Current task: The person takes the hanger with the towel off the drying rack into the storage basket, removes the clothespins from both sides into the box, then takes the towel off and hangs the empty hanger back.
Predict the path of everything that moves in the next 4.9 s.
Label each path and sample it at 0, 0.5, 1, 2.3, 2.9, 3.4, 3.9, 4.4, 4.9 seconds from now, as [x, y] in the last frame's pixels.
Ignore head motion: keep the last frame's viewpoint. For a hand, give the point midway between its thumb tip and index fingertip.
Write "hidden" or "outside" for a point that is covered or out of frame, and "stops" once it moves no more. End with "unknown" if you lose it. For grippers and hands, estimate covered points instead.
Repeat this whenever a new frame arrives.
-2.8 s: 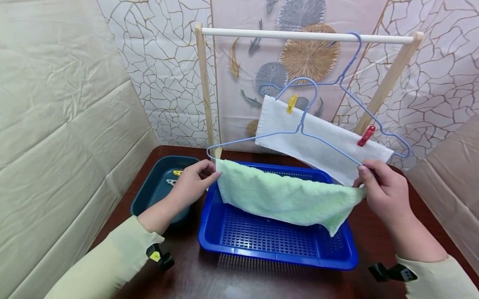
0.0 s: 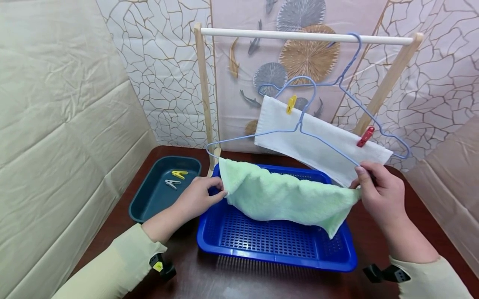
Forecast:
left hand: [230, 193] [230, 197] [230, 200] [230, 205] [230, 206] [230, 207] [230, 206] [230, 191] [222, 166]

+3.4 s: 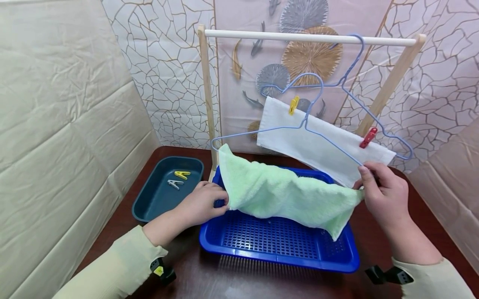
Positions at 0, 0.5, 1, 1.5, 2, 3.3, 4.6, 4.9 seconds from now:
blue wire hanger: [305, 125] [308, 123] [306, 125] [304, 127] [302, 129] [299, 133] stops
left hand: [232, 207] [233, 207] [232, 191] [225, 167] [222, 160] [223, 176] [227, 187] [229, 191]

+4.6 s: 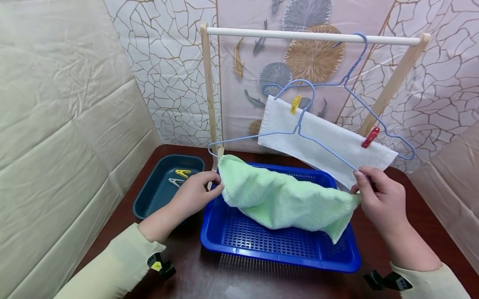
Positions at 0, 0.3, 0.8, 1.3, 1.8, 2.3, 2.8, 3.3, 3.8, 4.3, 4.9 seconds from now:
blue wire hanger: [298, 132] [299, 132] [298, 132] [299, 130] [302, 128] [306, 124] [308, 122] [304, 124] [300, 126] [297, 127] [298, 130]
left hand: [228, 186] [230, 189] [232, 193] [231, 197] [231, 199] [231, 198] [229, 194] [222, 182] [227, 172] [235, 166] [245, 166]

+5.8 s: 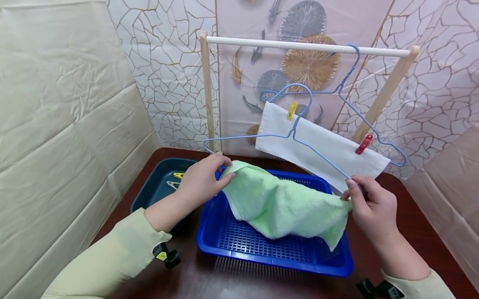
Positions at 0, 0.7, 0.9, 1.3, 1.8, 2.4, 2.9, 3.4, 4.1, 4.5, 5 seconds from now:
blue wire hanger: [293, 135] [296, 135] [294, 134] [294, 132] [298, 133] [301, 132] stops
left hand: [237, 172] [233, 179] [231, 182] [229, 184] [232, 186] [230, 189] [229, 192] [230, 194] [236, 183] [247, 181] [255, 182]

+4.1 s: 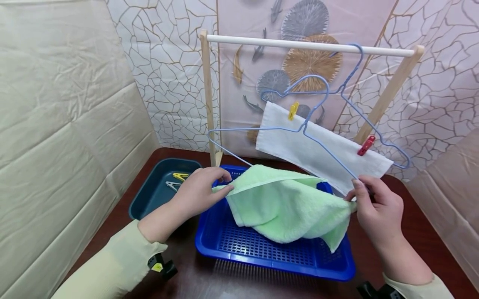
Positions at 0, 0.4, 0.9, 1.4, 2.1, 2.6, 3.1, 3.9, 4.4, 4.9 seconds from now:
blue wire hanger: [304, 130] [303, 130] [304, 130] [306, 128] [305, 129] [304, 130] [297, 132] [292, 133] stops
left hand: [237, 184] [247, 183] [255, 183] [255, 182] [255, 194] [250, 198] [249, 197] [265, 193] [271, 193] [262, 190]
right hand: [356, 182] [356, 182] [356, 181] [358, 181] [357, 181] [356, 182] [351, 183] [347, 181] stops

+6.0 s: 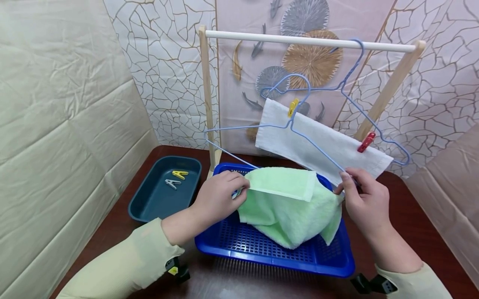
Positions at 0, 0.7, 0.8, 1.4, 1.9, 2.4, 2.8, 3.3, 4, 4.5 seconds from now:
light green towel: [289, 207] [288, 209] [287, 211] [273, 225] stops
blue wire hanger: [290, 127] [291, 128] [291, 128] [293, 128] [296, 128] [297, 124] [296, 113] [298, 90] [289, 70] [281, 75]
left hand: [253, 188] [246, 190] [246, 190] [244, 191] [241, 188] [234, 177] [224, 160] [211, 127] [215, 111] [215, 114]
right hand: [343, 174] [344, 174] [344, 174] [346, 175] [349, 176] [351, 171] [349, 160] [346, 141] [333, 120] [322, 119]

